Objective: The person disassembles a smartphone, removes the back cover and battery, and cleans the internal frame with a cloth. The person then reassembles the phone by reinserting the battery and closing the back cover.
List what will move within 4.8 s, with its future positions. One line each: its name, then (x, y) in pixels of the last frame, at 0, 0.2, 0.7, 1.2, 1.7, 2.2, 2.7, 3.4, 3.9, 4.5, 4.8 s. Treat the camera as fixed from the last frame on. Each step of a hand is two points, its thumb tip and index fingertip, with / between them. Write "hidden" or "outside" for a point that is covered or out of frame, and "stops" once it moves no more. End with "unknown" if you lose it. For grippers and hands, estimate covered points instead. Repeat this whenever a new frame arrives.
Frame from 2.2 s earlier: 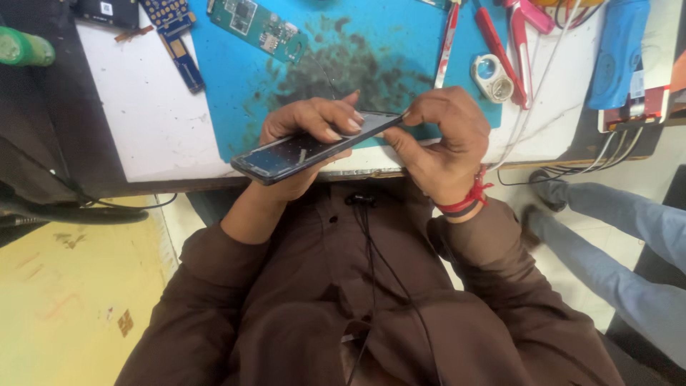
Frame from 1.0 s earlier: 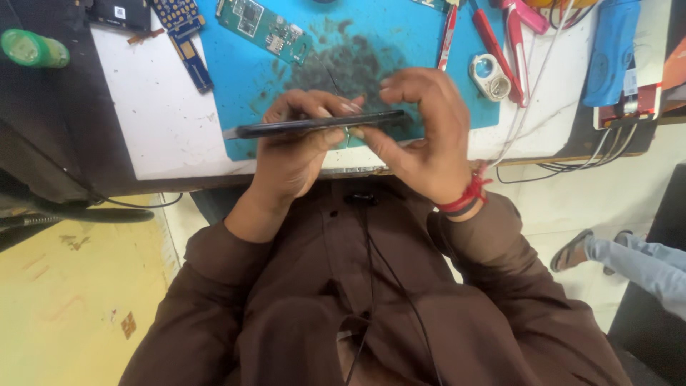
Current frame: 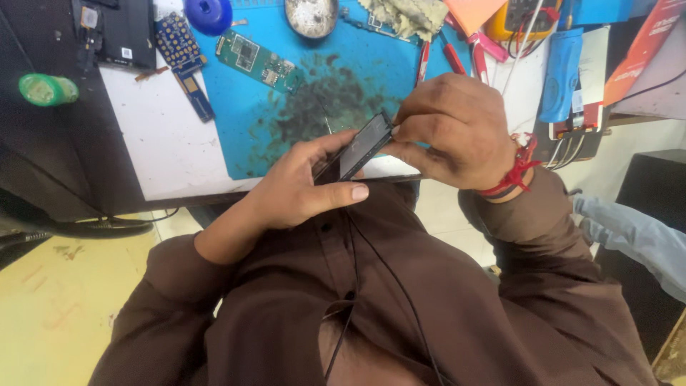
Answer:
black smartphone: (352, 157) (352, 159) (365, 171) (336, 158) (335, 158) (326, 157) (319, 165) (314, 167) stops
black phone back cover frame: hidden hidden hidden (337, 158) (335, 158) (326, 157) (319, 165) (314, 167) stops
left hand: (361, 196)/(369, 139) (361, 199)/(365, 141) (360, 214)/(377, 156) (310, 170)/(367, 137) (326, 128)/(355, 118) (270, 97)/(343, 83) (263, 111)/(347, 107) (256, 113)/(337, 114) (263, 118)/(343, 124) (231, 124)/(339, 133) (212, 141)/(326, 132)
right hand: (381, 148)/(402, 130) (385, 146)/(403, 136) (389, 172)/(408, 143) (366, 136)/(390, 102) (344, 121)/(365, 96) (342, 128)/(360, 109) (340, 154)/(354, 146) (340, 177)/(354, 175) (343, 187)/(355, 188) (364, 176)/(359, 201) (363, 183)/(362, 212)

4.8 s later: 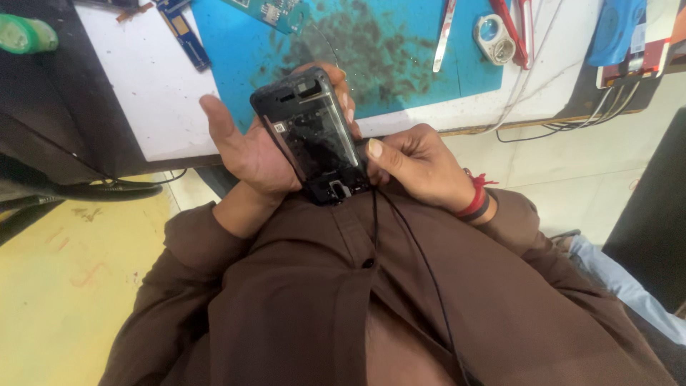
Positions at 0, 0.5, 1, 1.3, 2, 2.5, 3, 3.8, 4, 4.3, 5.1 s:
black smartphone: (312, 136) (294, 141) (277, 128) (271, 97) (349, 143) (362, 152) (358, 157) (356, 163) (356, 164) (355, 161) (366, 165)
black phone back cover frame: (312, 136) (294, 141) (277, 128) (271, 97) hidden hidden hidden hidden hidden hidden hidden
left hand: (193, 106)/(326, 89) (170, 149)/(289, 92) (159, 146)/(246, 74) (116, 121)/(217, 16) (341, 165)/(398, 122) (372, 175)/(396, 112) (368, 174)/(386, 116) (364, 181)/(391, 127) (367, 183)/(393, 129) (362, 179)/(393, 125) (374, 197)/(391, 123)
right hand: (373, 147)/(372, 178) (367, 150)/(368, 176) (372, 146)/(369, 165) (393, 114)/(385, 100) (406, 121)/(399, 92) (409, 121)/(432, 95) (410, 129)/(424, 100) (408, 133)/(424, 111) (408, 140)/(421, 118) (404, 138)/(420, 111) (417, 147)/(428, 126)

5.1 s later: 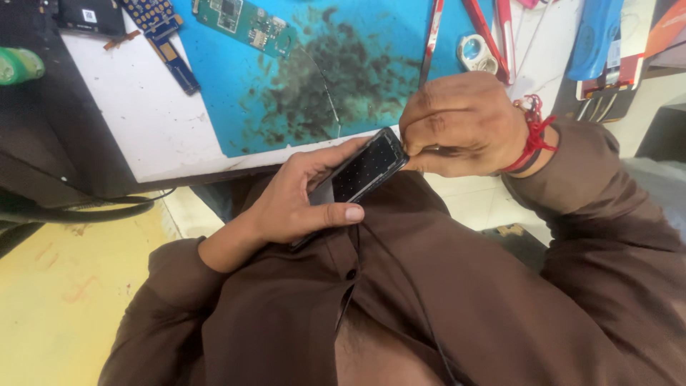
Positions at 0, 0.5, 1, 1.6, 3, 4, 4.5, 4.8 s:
black smartphone: (352, 182) (340, 169) (287, 90) (304, 114) (299, 104) (296, 144) (307, 169) (307, 172)
black phone back cover frame: hidden hidden hidden hidden hidden (296, 144) (307, 169) (307, 172)
left hand: (360, 214)/(376, 140) (338, 186)/(369, 130) (334, 122)/(235, 25) (346, 130)/(259, 55) (347, 133)/(263, 55) (242, 156)/(304, 1) (242, 153)/(355, 50) (242, 155)/(360, 55)
right hand: (401, 164)/(411, 144) (378, 140)/(396, 111) (361, 127)/(357, 99) (360, 133)/(352, 116) (345, 110)/(360, 81) (430, 33)/(433, 14) (442, 41)/(432, 19) (441, 46)/(430, 25)

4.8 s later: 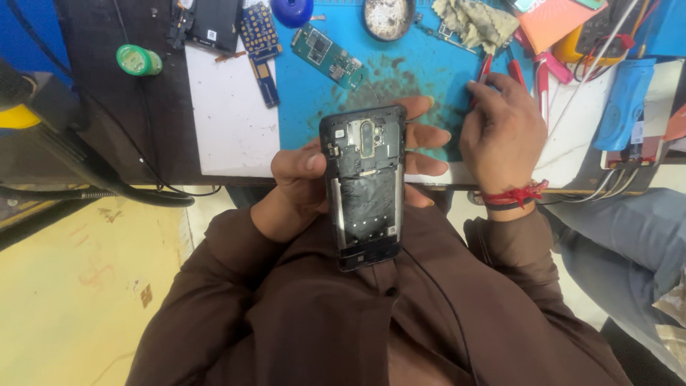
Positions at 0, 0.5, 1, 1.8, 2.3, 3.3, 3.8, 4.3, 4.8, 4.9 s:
black smartphone: (364, 188) (367, 186) (363, 187) (370, 189) (372, 193) (373, 174) (385, 175) (387, 179) stops
black phone back cover frame: (364, 188) (367, 186) (363, 187) (370, 189) (372, 193) (373, 174) (385, 175) (387, 179) stops
pink-red precision screwdriver: (556, 68) (556, 68) (556, 68) (556, 68) (556, 68) (556, 68) (515, 80) (470, 94) (452, 115) (449, 116)
long flat red tool: (517, 73) (517, 73) (522, 76) (532, 81) (524, 118) (524, 101) (524, 94) (549, 84) stops
left hand: (319, 163)/(423, 103) (322, 166)/(424, 109) (317, 168)/(422, 111) (326, 174)/(430, 116) (331, 184)/(432, 117) (361, 114)/(410, 124) (353, 100)/(430, 126) (358, 110)/(430, 129) (363, 112)/(422, 134) (365, 111)/(423, 134)
right hand: (480, 107)/(473, 89) (477, 107)/(474, 86) (508, 99)/(510, 72) (533, 100)/(531, 87) (548, 86)/(547, 70) (481, 80)/(487, 69) (531, 60)/(546, 68) (468, 89)/(489, 66) (446, 120)/(508, 101) (442, 120)/(503, 101)

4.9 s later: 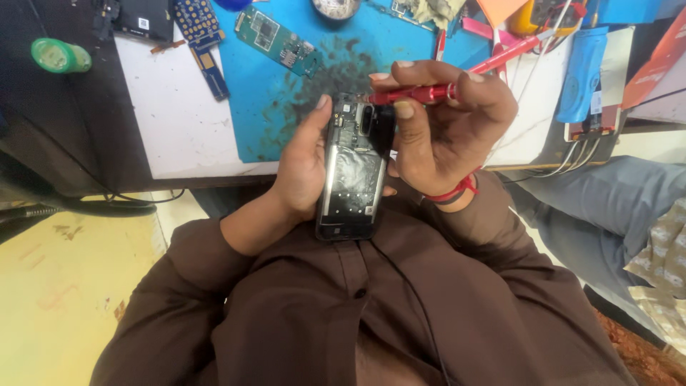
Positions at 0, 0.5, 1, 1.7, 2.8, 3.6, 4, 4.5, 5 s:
black smartphone: (355, 167) (358, 174) (361, 177) (361, 175) (363, 172) (347, 100) (354, 110) (358, 121) (362, 130)
pink-red precision screwdriver: (411, 95) (388, 103) (387, 92) (390, 83) (396, 73) (384, 54) stops
left hand: (323, 95)/(387, 116) (327, 101)/(390, 130) (332, 102)/(392, 141) (334, 99)/(393, 138) (333, 99)/(396, 135) (381, 136)/(331, 39) (389, 148)/(337, 43) (385, 147)/(356, 49) (388, 154)/(370, 72)
right hand: (404, 100)/(465, 76) (379, 116)/(420, 95) (399, 97)/(410, 74) (409, 88)/(422, 52) (435, 70)/(466, 20) (404, 106)/(392, 87) (404, 125)/(400, 105) (401, 139)/(411, 105) (390, 143)/(423, 114)

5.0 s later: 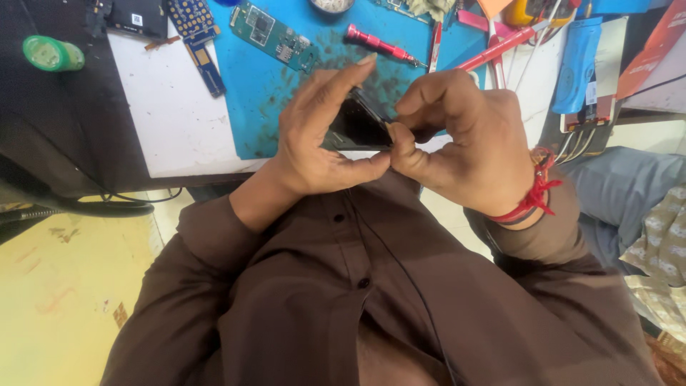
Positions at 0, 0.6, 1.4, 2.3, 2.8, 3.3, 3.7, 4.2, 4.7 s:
black smartphone: (359, 122) (351, 102) (341, 166) (344, 120) (357, 104) (317, 109) (297, 95) (265, 95) (264, 99)
black phone back cover frame: hidden hidden (352, 161) (354, 109) (365, 94) (361, 96) (358, 80) (371, 54) (348, 46)
left hand: (386, 146)/(366, 62) (382, 141)/(341, 25) (352, 106)/(384, 115) (346, 114)/(366, 85) (356, 119)/(375, 92) (300, 86)/(341, 87) (263, 78)/(309, 62) (220, 87)/(287, 38) (182, 91)/(294, 52)
right hand: (387, 135)/(419, 104) (390, 88)/(403, 68) (374, 60)/(378, 81) (353, 210)/(366, 153) (320, 242)/(341, 205) (323, 189)/(348, 184) (375, 106)/(397, 56) (386, 56)/(399, 26) unknown

